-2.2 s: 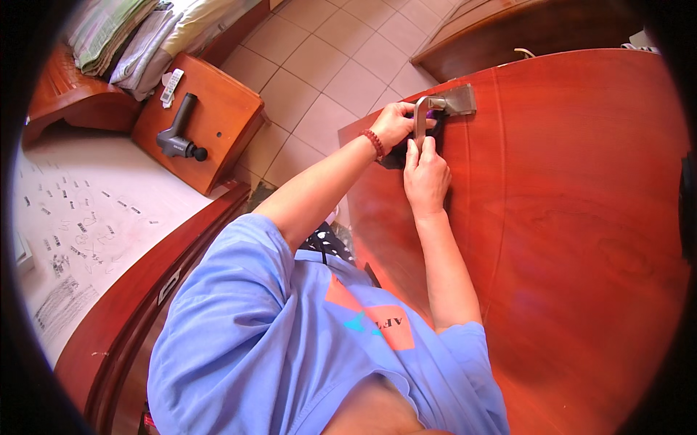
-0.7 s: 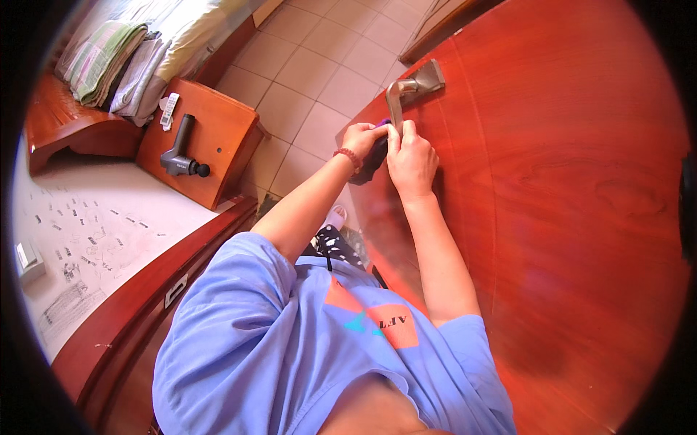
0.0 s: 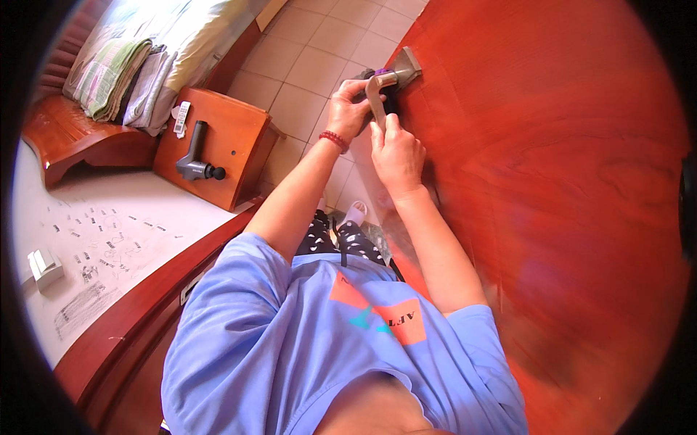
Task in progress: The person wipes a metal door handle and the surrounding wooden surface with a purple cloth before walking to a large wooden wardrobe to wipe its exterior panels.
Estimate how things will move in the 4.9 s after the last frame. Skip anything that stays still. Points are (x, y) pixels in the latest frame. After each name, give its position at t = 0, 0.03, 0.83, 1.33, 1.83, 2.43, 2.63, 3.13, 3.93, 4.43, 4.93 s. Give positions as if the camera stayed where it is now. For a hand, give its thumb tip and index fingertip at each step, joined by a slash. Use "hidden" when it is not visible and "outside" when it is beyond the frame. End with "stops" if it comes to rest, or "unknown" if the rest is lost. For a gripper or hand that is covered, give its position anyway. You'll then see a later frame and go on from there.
purple and dark gray cloth: (381, 87) (381, 87) (364, 108) (403, 86) (410, 77) (423, 76) (417, 76) (418, 81) (399, 100) (418, 106) (415, 134)
left hand: (383, 95)/(377, 83) (385, 98)/(378, 85) (366, 84)/(365, 76) (416, 90)/(409, 79) (426, 71)/(413, 61) (432, 74)/(426, 64) (428, 78)/(421, 68) (436, 50)/(430, 35) (397, 101)/(411, 100) (404, 82)/(419, 89) (407, 119)/(417, 109)
right hand: (374, 124)/(388, 130) (375, 124)/(389, 130) (387, 122)/(401, 129) (383, 128)/(397, 118) (383, 128)/(398, 123) (395, 121)/(409, 117) (393, 121)/(407, 115) (401, 116)/(413, 113) (399, 123)/(411, 100) (406, 157)/(424, 121) (426, 159)/(430, 135)

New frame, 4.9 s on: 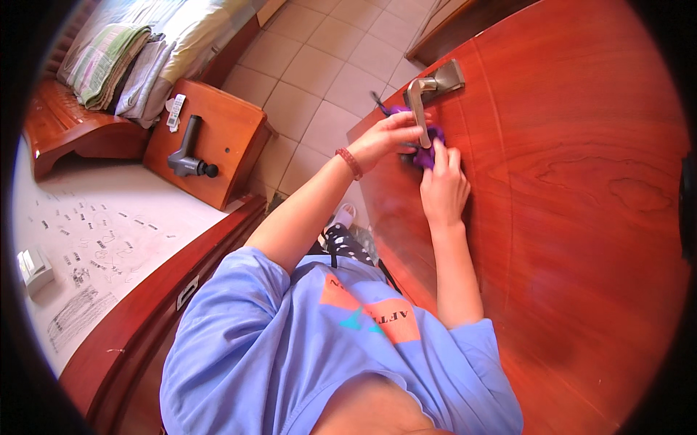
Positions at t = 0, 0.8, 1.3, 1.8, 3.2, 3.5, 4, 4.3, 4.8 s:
purple and dark gray cloth: (425, 141) (405, 139) (392, 141) (387, 146) (380, 122) (378, 131) (375, 127) (372, 129) (372, 144)
left hand: (421, 127)/(428, 118) (404, 139)/(407, 120) (392, 146)/(395, 126) (387, 147)/(390, 128) (387, 150)/(387, 130) (387, 150)/(387, 133) (383, 151)/(384, 130) (380, 150)/(382, 126) (379, 153)/(381, 132)
right hand: (434, 165)/(439, 143) (404, 151)/(409, 126) (398, 152)/(396, 123) (395, 152)/(390, 125) (386, 117)/(388, 110) (389, 130)/(387, 121) (387, 131)/(382, 116) (386, 130)/(378, 114) (385, 146)/(379, 132)

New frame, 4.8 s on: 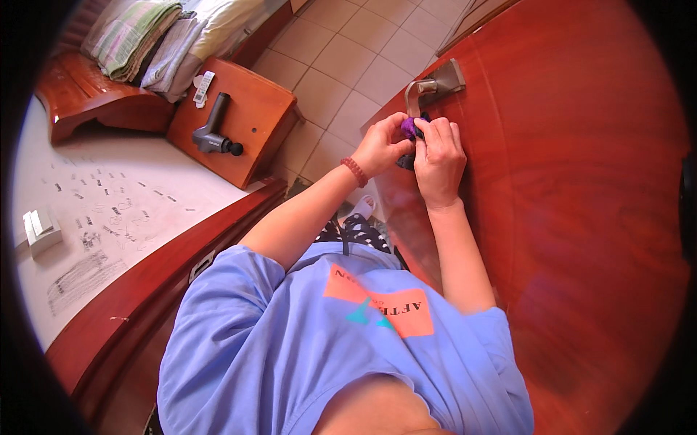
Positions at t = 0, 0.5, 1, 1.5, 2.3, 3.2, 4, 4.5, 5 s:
purple and dark gray cloth: (411, 133) (412, 113) (412, 106) (407, 127) (406, 126) (414, 148) (397, 182) (405, 103) (438, 100)
left hand: (414, 144)/(417, 124) (419, 145)/(420, 130) (419, 145)/(421, 132) (414, 143)/(416, 128) (416, 142)/(418, 131) (418, 146)/(418, 132) (392, 181)/(405, 193) (405, 107)/(402, 88) (411, 67)/(417, 81)
right hand: (422, 136)/(419, 122) (422, 109)/(420, 100) (421, 105)/(421, 94) (417, 128)/(417, 117) (413, 125)/(416, 115) (423, 143)/(427, 138) (395, 195)/(399, 189) (420, 150)/(426, 135) (423, 143)/(432, 136)

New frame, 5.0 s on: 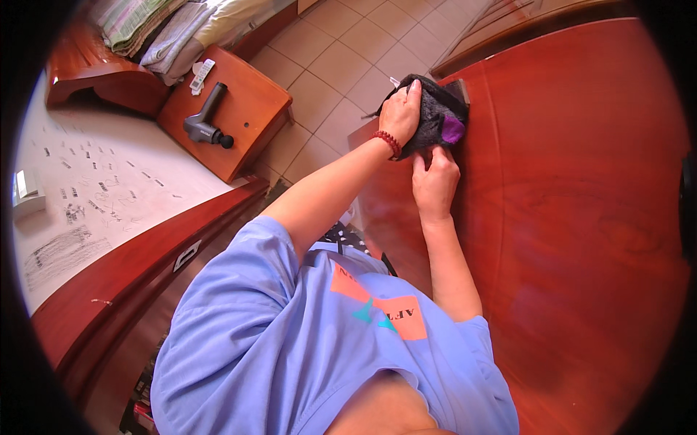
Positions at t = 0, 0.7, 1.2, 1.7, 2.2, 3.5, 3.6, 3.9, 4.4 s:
purple and dark gray cloth: (433, 114) (391, 129) (391, 127) (385, 121) (386, 119) (391, 143) (391, 143) (384, 145) (384, 148)
left hand: (413, 81)/(415, 95) (425, 128)/(419, 117) (418, 135)/(413, 119) (414, 127)/(410, 109) (415, 125)/(407, 110) (418, 158)/(415, 147) (421, 153)/(417, 140) (410, 144)/(409, 127) (407, 145)/(410, 132)
right hand: (417, 153)/(426, 148) (418, 150)/(427, 149) (411, 154)/(422, 154) (410, 155)/(421, 156) stops

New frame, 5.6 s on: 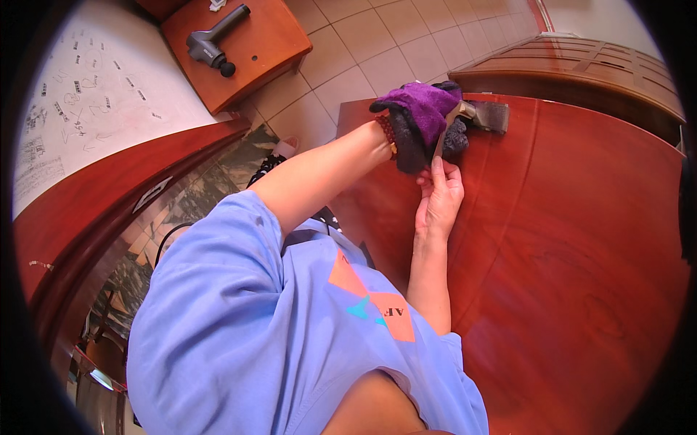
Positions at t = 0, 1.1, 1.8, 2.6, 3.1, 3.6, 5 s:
purple and dark gray cloth: (420, 120) (410, 143) (423, 134) (412, 150) (420, 152) (417, 139) (384, 166)
left hand: (447, 128)/(446, 117) (434, 168)/(438, 160) (441, 164)/(445, 154) (431, 170)/(435, 161) (441, 146)/(433, 143) (438, 145)/(428, 141) (402, 162)/(412, 159)
right hand: (438, 159)/(438, 163) (445, 162)/(442, 164) (447, 160)/(445, 166) (444, 171)/(439, 166) (441, 172)/(435, 168) (435, 171)/(427, 170) (421, 193)/(419, 189)

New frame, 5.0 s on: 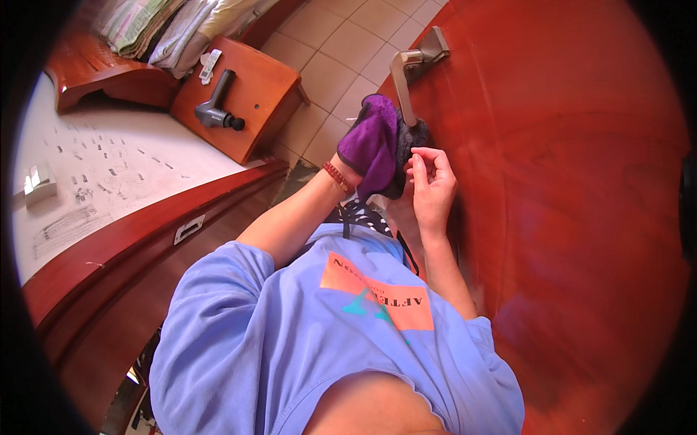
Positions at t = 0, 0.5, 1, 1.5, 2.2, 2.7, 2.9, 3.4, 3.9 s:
purple and dark gray cloth: (378, 147) (395, 169) (393, 201) (529, 323) (435, 297) (569, 357) (465, 295) outside (470, 357)
left hand: (392, 136)/(403, 130) (399, 161)/(412, 159) (384, 206)/(379, 194) (310, 215)/(314, 210) (229, 222)/(229, 219) (224, 205)/(223, 198) (228, 204)/(227, 199) (227, 200)/(223, 197) (226, 198)/(221, 195)
right hand: (417, 156)/(414, 153) (397, 178)/(423, 151) (406, 188)/(403, 180) (534, 341)/(554, 353) (445, 308)/(441, 288) (570, 361)/(593, 355) (466, 307)/(467, 289) unknown

